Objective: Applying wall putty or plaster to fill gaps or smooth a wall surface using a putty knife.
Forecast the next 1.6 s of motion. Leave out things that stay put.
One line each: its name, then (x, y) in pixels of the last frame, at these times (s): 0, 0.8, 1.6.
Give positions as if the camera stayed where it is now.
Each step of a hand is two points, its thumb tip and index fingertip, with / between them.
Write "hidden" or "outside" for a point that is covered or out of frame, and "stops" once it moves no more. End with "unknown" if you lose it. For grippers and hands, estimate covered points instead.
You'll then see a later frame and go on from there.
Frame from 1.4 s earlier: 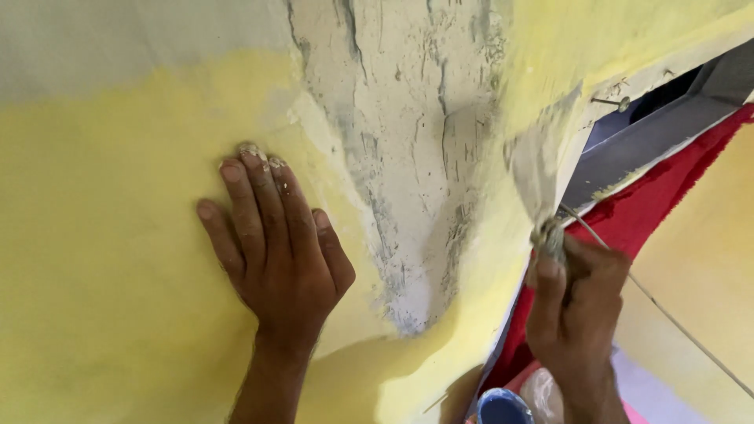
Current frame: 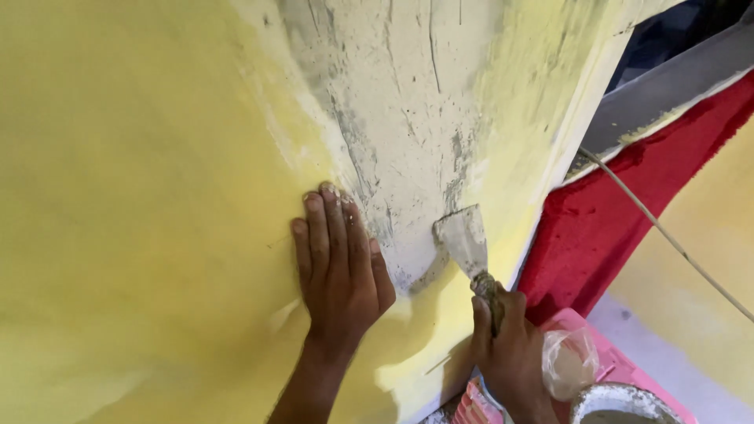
metal putty knife: (475, 265) (457, 138) (532, 337)
left hand: (368, 239)/(345, 200) (320, 174)/(286, 121) (453, 294)/(427, 252)
right hand: (477, 301)/(495, 293) (460, 183)/(488, 173) (549, 366)/(529, 360)

